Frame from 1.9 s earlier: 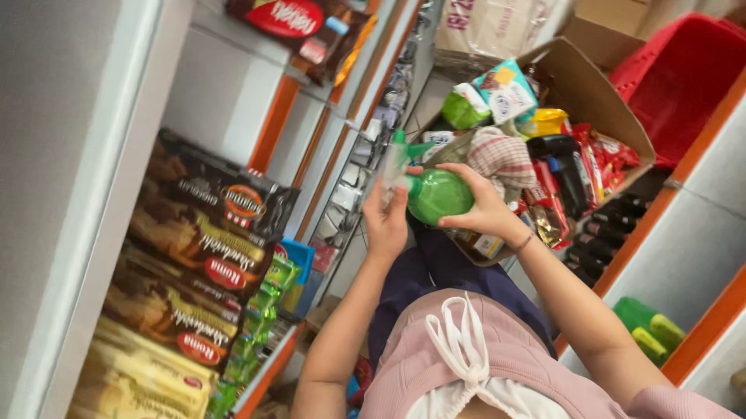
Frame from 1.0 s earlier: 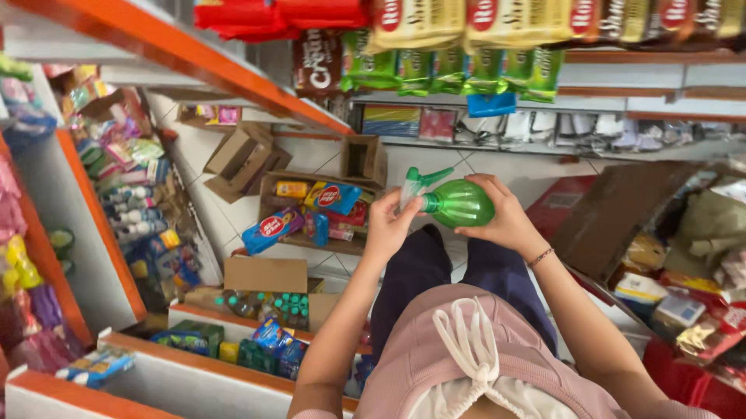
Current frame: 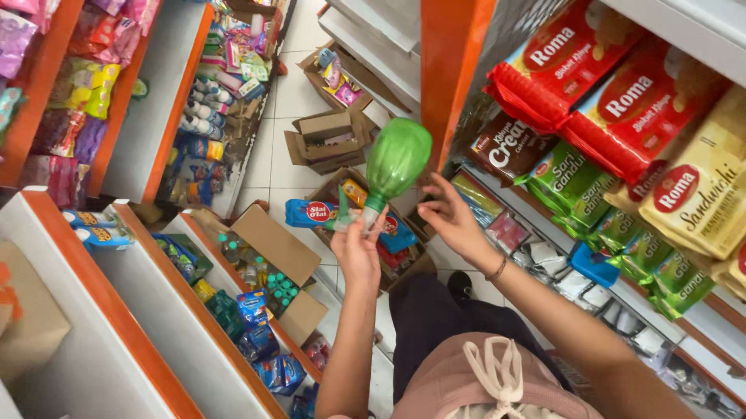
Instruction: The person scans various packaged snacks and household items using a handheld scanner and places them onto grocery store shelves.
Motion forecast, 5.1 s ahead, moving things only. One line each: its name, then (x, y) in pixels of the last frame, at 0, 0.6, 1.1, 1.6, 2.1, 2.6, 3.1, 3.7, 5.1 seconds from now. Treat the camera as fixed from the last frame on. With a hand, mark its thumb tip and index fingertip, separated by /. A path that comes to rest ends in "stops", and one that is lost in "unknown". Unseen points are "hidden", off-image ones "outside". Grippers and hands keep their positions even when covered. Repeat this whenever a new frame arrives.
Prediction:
green spray bottle: (392, 169) (339, 3) (358, 4) (368, 9) (369, 14) (375, 18) hidden hidden hidden
left hand: (359, 219)/(360, 213) (344, 73)/(339, 64) (366, 55)/(366, 40) (371, 60)/(377, 59) (377, 77)/(377, 71) (418, 156)/(422, 149) (602, 331)/(613, 326) outside outside
right hand: (423, 213)/(433, 176) (348, 82)/(359, 54) (369, 55)/(381, 34) (374, 62)/(386, 43) (383, 80)/(403, 49) (415, 150)/(426, 120) (627, 390)/(662, 391) outside outside

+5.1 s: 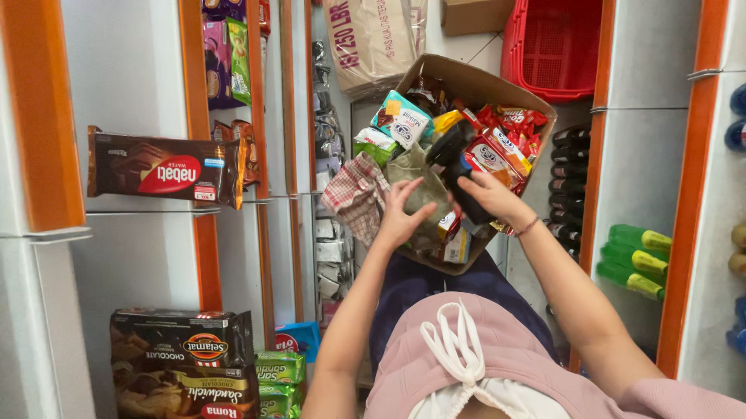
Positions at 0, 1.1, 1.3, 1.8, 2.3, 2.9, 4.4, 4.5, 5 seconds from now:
black handheld barcode scanner: (457, 163) (370, 178) (385, 174) (422, 217) (429, 215) (470, 258) outside outside outside
teal Gery Malkist cracker pack: (400, 120) (408, 111) (426, 137) (455, 188) (458, 184) (466, 196) outside outside outside
left hand: (429, 204)/(412, 181) (388, 187)/(385, 180) (402, 188)/(397, 162) (440, 222)/(438, 201) (450, 223)/(436, 205) (487, 271)/(474, 260) outside outside outside
right hand: (459, 181)/(452, 191) (414, 137)/(422, 96) (438, 164)/(435, 130) (475, 209)/(456, 202) (465, 183)/(476, 166) (480, 207)/(482, 168) outside outside outside

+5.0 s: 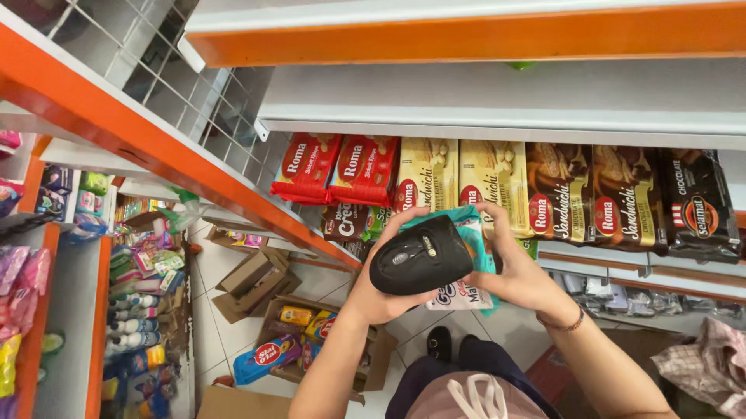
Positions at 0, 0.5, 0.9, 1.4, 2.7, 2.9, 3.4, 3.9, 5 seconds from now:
black handheld barcode scanner: (420, 256) (403, 262) (318, 180) (308, 57) (489, 251) (589, 328) outside outside outside
teal Gery Malkist cracker pack: (464, 258) (463, 184) (377, 76) outside outside stops
left hand: (433, 293)/(421, 214) (439, 293)/(425, 230) (354, 163)/(329, 117) (327, 78)/(306, 15) (472, 270)/(498, 241) (574, 355)/(589, 333) outside outside outside
right hand: (473, 279)/(471, 224) (460, 222)/(501, 173) (402, 132)/(426, 85) (382, 19)/outside (558, 206)/(601, 188) (661, 324)/(706, 315) outside outside outside

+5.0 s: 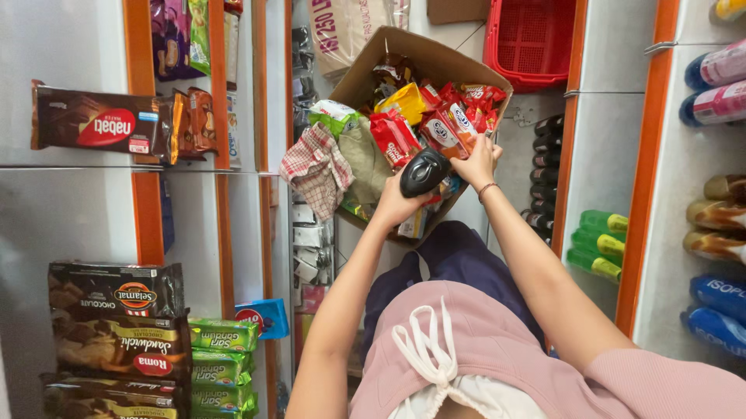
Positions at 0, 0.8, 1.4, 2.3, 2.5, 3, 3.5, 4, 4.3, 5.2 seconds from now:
black handheld barcode scanner: (424, 173) (397, 194) (352, 245) (269, 288) (270, 314) outside outside outside outside outside
red Gery cracker pack: (452, 132) (435, 167) (384, 188) (298, 266) (262, 278) outside outside outside outside outside
left hand: (430, 195)/(424, 166) (413, 225)/(378, 155) (378, 256)/(359, 239) (303, 294)/(285, 266) (304, 311)/(281, 289) outside outside outside outside outside
right hand: (452, 157)/(472, 137) (474, 142)/(445, 141) (418, 180)/(403, 162) (353, 309)/(329, 272) (322, 289)/(309, 220) (253, 391)/(200, 341) outside outside outside outside

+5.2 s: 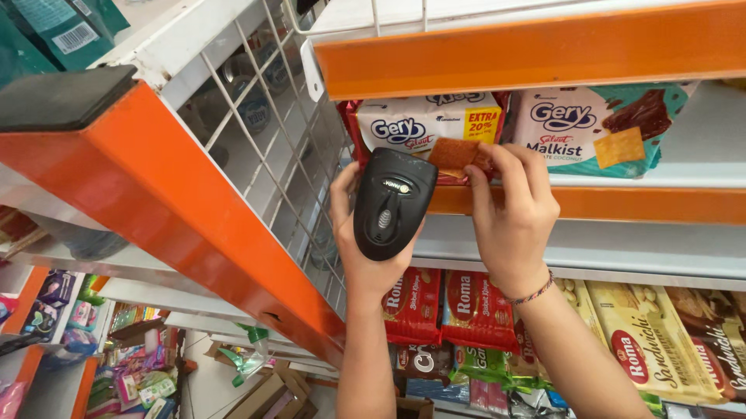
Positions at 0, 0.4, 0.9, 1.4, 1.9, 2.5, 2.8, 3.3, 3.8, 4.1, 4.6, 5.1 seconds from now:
black handheld barcode scanner: (392, 204) (388, 212) (595, 373) outside outside outside outside outside outside outside outside outside
red Gery cracker pack: (427, 135) (426, 132) (410, 135) stops
left hand: (420, 218)/(403, 190) (418, 226)/(395, 196) (606, 396)/(608, 359) outside outside outside outside outside outside outside outside outside
right hand: (475, 167)/(487, 147) (482, 166)/(488, 144) (647, 329)/(675, 320) outside outside outside outside outside outside outside outside outside

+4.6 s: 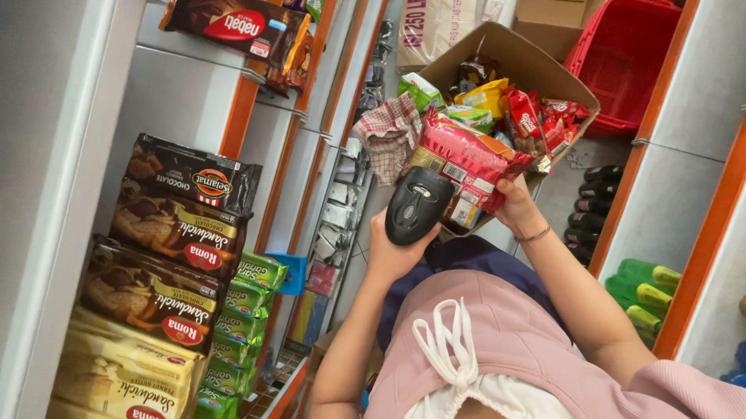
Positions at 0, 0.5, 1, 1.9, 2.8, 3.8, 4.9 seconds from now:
black handheld barcode scanner: (417, 206) (327, 243) (232, 359) outside outside outside outside
red Gery cracker pack: (466, 161) (389, 210) (307, 254) outside outside outside outside
left hand: (440, 224)/(428, 206) (353, 265)/(351, 228) (255, 381)/(251, 337) outside outside outside outside
right hand: (502, 182)/(483, 145) (418, 205)/(418, 162) (332, 239)/(321, 220) outside outside outside outside

